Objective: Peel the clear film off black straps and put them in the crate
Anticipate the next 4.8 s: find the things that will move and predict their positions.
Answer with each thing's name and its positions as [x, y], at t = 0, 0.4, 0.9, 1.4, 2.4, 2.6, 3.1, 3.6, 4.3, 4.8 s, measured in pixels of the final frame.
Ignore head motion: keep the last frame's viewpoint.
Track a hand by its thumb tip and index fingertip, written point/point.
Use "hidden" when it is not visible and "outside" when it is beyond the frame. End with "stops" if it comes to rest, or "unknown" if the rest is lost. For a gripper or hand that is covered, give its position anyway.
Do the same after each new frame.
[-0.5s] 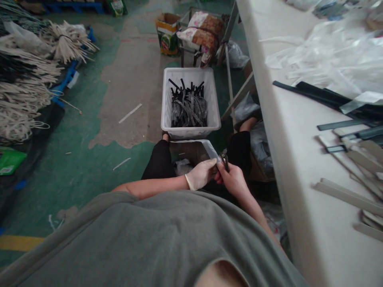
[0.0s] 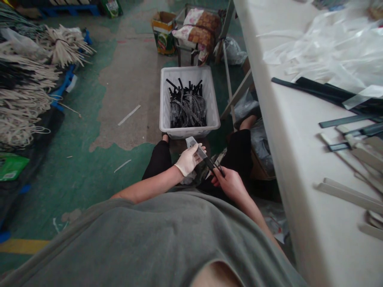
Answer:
black strap: [206, 160] [201, 160] [203, 161] [199, 153] [202, 160] [202, 160] [202, 164] [206, 165] [202, 175] [207, 203]
black strap: [220, 169] [211, 164] hidden hidden hidden hidden hidden hidden [275, 217] [264, 144]
clear film sleeve: [191, 143] [189, 141] [187, 142] [186, 140] [189, 146] [187, 146] [192, 147] [197, 155] [202, 175] [205, 201]
left hand: [199, 145]/[202, 145] [194, 146]/[199, 147] [199, 152]/[203, 154] [201, 151]/[202, 154] [199, 151]/[200, 153] [196, 148]/[198, 150] [197, 148]/[200, 150] [199, 153]/[203, 155] [176, 121]/[182, 119] [215, 164]/[219, 165]
right hand: [211, 167]/[210, 174] [205, 165]/[206, 173] [204, 165]/[206, 173] [203, 163]/[204, 170] [204, 165]/[204, 172] [205, 168]/[206, 174] [204, 166]/[204, 174] [212, 166]/[207, 157] [256, 215]/[245, 216] [252, 148]/[234, 145]

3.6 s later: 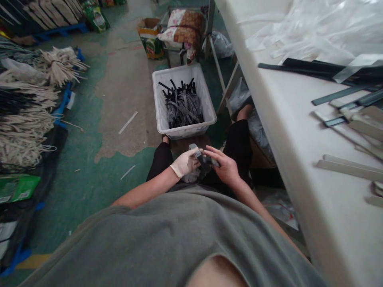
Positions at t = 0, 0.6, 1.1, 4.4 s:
black strap: [205, 159] [201, 169] [207, 195] [189, 97]
black strap: hidden [276, 200] [253, 129] [302, 169]
clear film sleeve: [195, 151] [201, 169] [205, 193] hidden
left hand: [197, 149]/[201, 150] [171, 122]/[177, 119] [211, 156]/[217, 158] unknown
right hand: [211, 160]/[204, 152] [257, 200]/[248, 204] [242, 134]/[226, 135] [350, 108]/[357, 120]

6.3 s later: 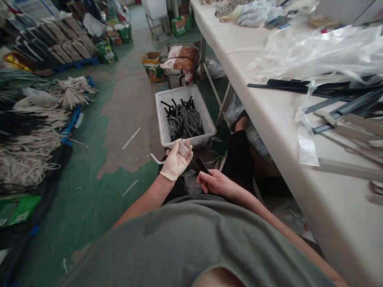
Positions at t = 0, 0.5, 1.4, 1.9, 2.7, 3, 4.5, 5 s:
black strap: [203, 167] [202, 162] [202, 160] [201, 160] [199, 168] [196, 165] [195, 160] [194, 163]
black strap: hidden hidden hidden hidden [218, 175] [204, 166] hidden hidden
clear film sleeve: [177, 149] [189, 148] [191, 151] [195, 150] [179, 151] [181, 151] [186, 155] [188, 159]
left hand: [177, 143]/[183, 141] [190, 146]/[195, 145] [186, 145]/[190, 143] [196, 149]/[198, 149] [180, 149]/[182, 148] [189, 157]/[192, 158] [194, 157]/[197, 157] [191, 156]/[196, 156]
right hand: [197, 172]/[199, 184] [197, 166]/[197, 179] [199, 165]/[197, 178] [197, 163]/[195, 175] [209, 177]/[211, 186] [201, 171]/[205, 180] unknown

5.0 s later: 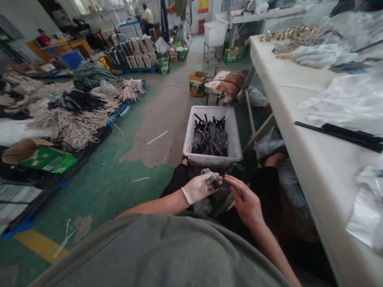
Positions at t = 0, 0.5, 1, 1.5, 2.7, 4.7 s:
black strap: [214, 182] [221, 201] [211, 218] [216, 223] [228, 221] [218, 111]
black strap: hidden [270, 223] [275, 171] [280, 170] [268, 162] [267, 165]
clear film sleeve: [209, 175] [217, 197] [211, 218] [216, 223] [228, 221] [218, 115]
left hand: [213, 173]/[218, 175] [191, 156]/[201, 158] [226, 181]/[230, 187] [224, 189]/[224, 199] [247, 184]/[249, 184] [214, 92]/[212, 92]
right hand: [228, 187]/[220, 180] [252, 220]/[244, 223] [264, 173]/[250, 168] [275, 171]/[258, 171] [254, 171]/[242, 168] [262, 160]/[252, 157]

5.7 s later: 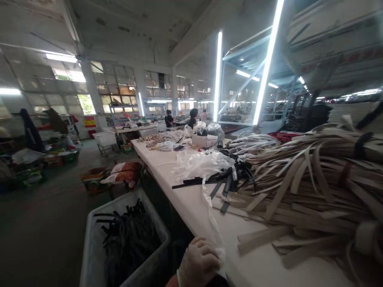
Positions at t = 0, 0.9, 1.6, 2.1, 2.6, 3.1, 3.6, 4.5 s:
clear film sleeve: [211, 215] [173, 255] outside outside outside outside outside outside
left hand: [220, 270]/[229, 268] outside outside outside outside outside outside outside
right hand: [206, 263]/[197, 258] outside outside outside outside outside outside outside

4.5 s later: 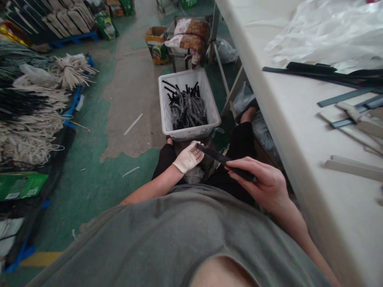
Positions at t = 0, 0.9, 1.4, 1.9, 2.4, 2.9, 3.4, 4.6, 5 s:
black strap: [223, 160] [216, 171] [234, 188] [200, 158] [198, 157] [206, 157] [206, 157] [202, 155] [199, 159]
clear film sleeve: [196, 145] [198, 148] [205, 147] [189, 141] [189, 143] [196, 147] [203, 153] [199, 138] [198, 161]
left hand: [195, 143]/[198, 143] [202, 149]/[206, 149] [211, 155]/[217, 170] [186, 130]/[193, 133] [186, 128]/[190, 134] [187, 133]/[190, 134] [202, 143]/[204, 145] [189, 116]/[199, 116] [204, 131]/[204, 129]
right hand: [233, 178]/[227, 165] [225, 185]/[216, 178] [205, 146]/[205, 154] [203, 168]/[203, 174] [203, 163]/[200, 158] [214, 165]/[210, 160] [206, 160]/[204, 151] [204, 170]/[201, 174] [226, 135]/[218, 135]

